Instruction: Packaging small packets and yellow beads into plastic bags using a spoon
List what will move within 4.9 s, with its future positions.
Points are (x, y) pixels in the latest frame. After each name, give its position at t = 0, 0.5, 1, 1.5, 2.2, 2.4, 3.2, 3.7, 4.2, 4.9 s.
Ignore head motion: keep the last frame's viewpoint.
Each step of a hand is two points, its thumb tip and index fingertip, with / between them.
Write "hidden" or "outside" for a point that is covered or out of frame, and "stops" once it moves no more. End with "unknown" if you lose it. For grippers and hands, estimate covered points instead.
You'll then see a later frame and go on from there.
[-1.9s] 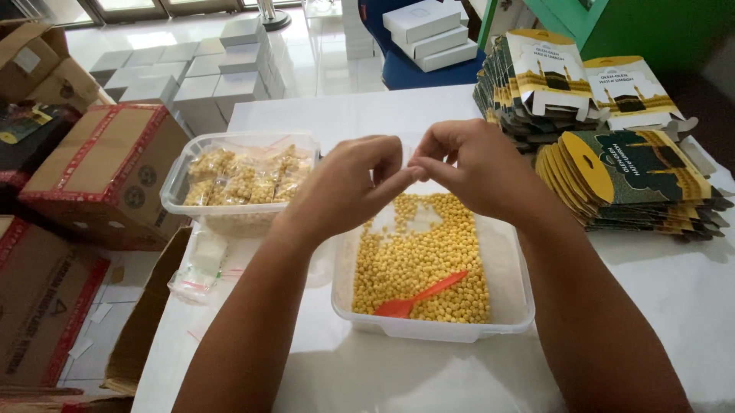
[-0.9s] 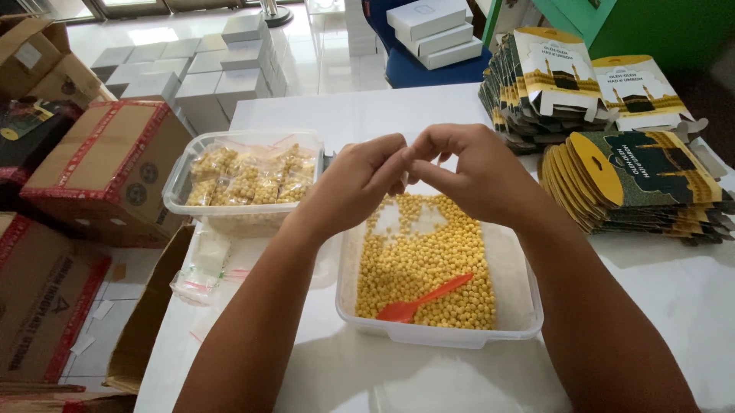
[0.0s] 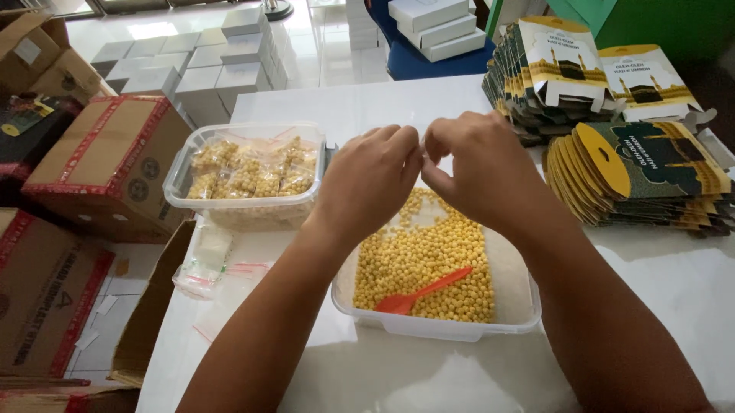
small clear zip bag: (421, 158) (423, 149) (424, 147) (421, 154) (411, 158) (404, 151) (410, 160) (414, 175) (420, 196) (427, 204)
red plastic spoon: (418, 295) (418, 295) (418, 295) (418, 295) (418, 295) (418, 295) (405, 302) (409, 296) (446, 255) (481, 189)
left hand: (418, 148)/(410, 160) (418, 180)/(438, 114) (432, 165)/(436, 119) (435, 171)/(432, 130) (439, 174)/(430, 141) (437, 170)/(418, 132) (439, 186)/(418, 149) (434, 198)/(419, 164) (441, 220)/(430, 187) (444, 235)/(435, 195)
right hand: (422, 157)/(433, 166) (432, 156)/(438, 171) (424, 143)/(439, 165) (424, 141)/(438, 159) (422, 142)/(438, 163) (448, 117)/(453, 147) (442, 281)/(448, 283) (416, 283)/(426, 292) (471, 245)/(489, 250) (511, 177)/(533, 190)

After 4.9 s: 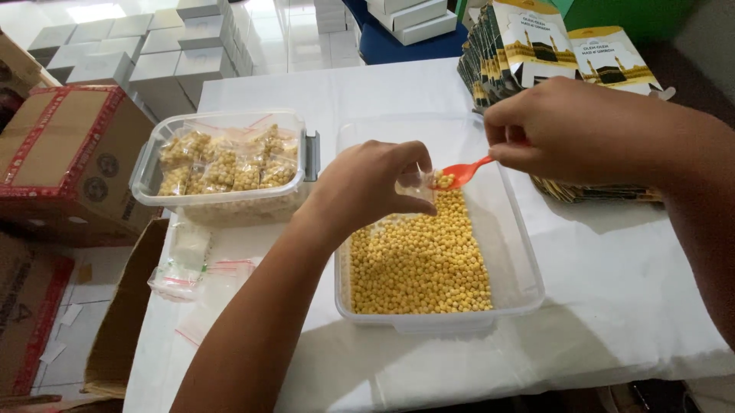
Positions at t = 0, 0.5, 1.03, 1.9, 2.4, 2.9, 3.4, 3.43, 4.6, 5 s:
small clear zip bag: (416, 186) (418, 182) (405, 160) (412, 172) (419, 176) (411, 166) (400, 146) (400, 147) (417, 172) (414, 173)
red plastic spoon: (472, 168) (477, 155) (430, 280) (486, 171) (479, 152) (480, 140) (406, 246) (404, 255) (484, 152) (475, 150)
left hand: (433, 216)/(423, 176) (434, 209)/(425, 168) (428, 183)/(413, 150) (435, 204)/(419, 163) (440, 208)/(421, 165) (434, 185)/(424, 159) (429, 156)/(415, 124) (431, 159)/(417, 127) (439, 201)/(420, 164) (437, 201)/(418, 164)
right hand: (498, 155)/(520, 167) (501, 144)/(530, 163) (448, 263)/(447, 272) (512, 163)/(506, 169) (500, 142)/(503, 149) (522, 128)/(537, 142) (420, 226)/(417, 236) (420, 236)/(418, 245) (508, 144)/(509, 153) (505, 140)/(503, 149)

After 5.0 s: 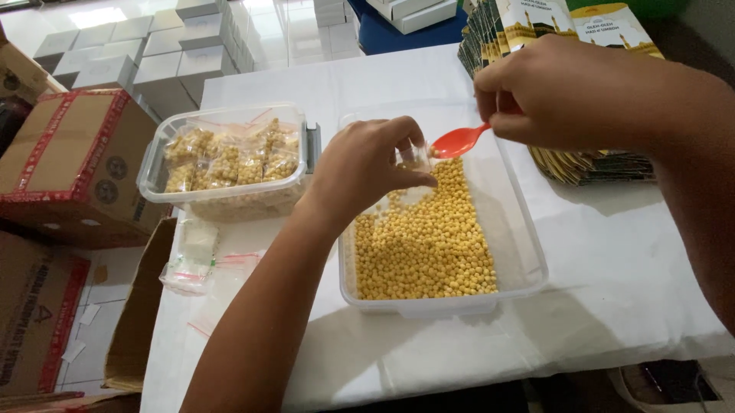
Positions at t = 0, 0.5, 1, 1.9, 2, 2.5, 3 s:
small clear zip bag: (413, 161) (406, 154) (390, 149) (407, 135) (406, 136) (414, 146) (380, 122)
red plastic spoon: (473, 134) (457, 183) (421, 256) stops
left hand: (437, 188)/(417, 151) (436, 154)/(404, 144) (425, 130)/(395, 118) (401, 110)/(403, 105) (405, 108)/(405, 109) (409, 119)/(408, 123) (364, 91)/(366, 96)
right hand: (503, 123)/(501, 132) (483, 179)/(479, 189) (389, 174)/(402, 153) (416, 111)/(418, 113) (418, 109)/(421, 117) (415, 119)/(421, 123) (417, 104)/(425, 110)

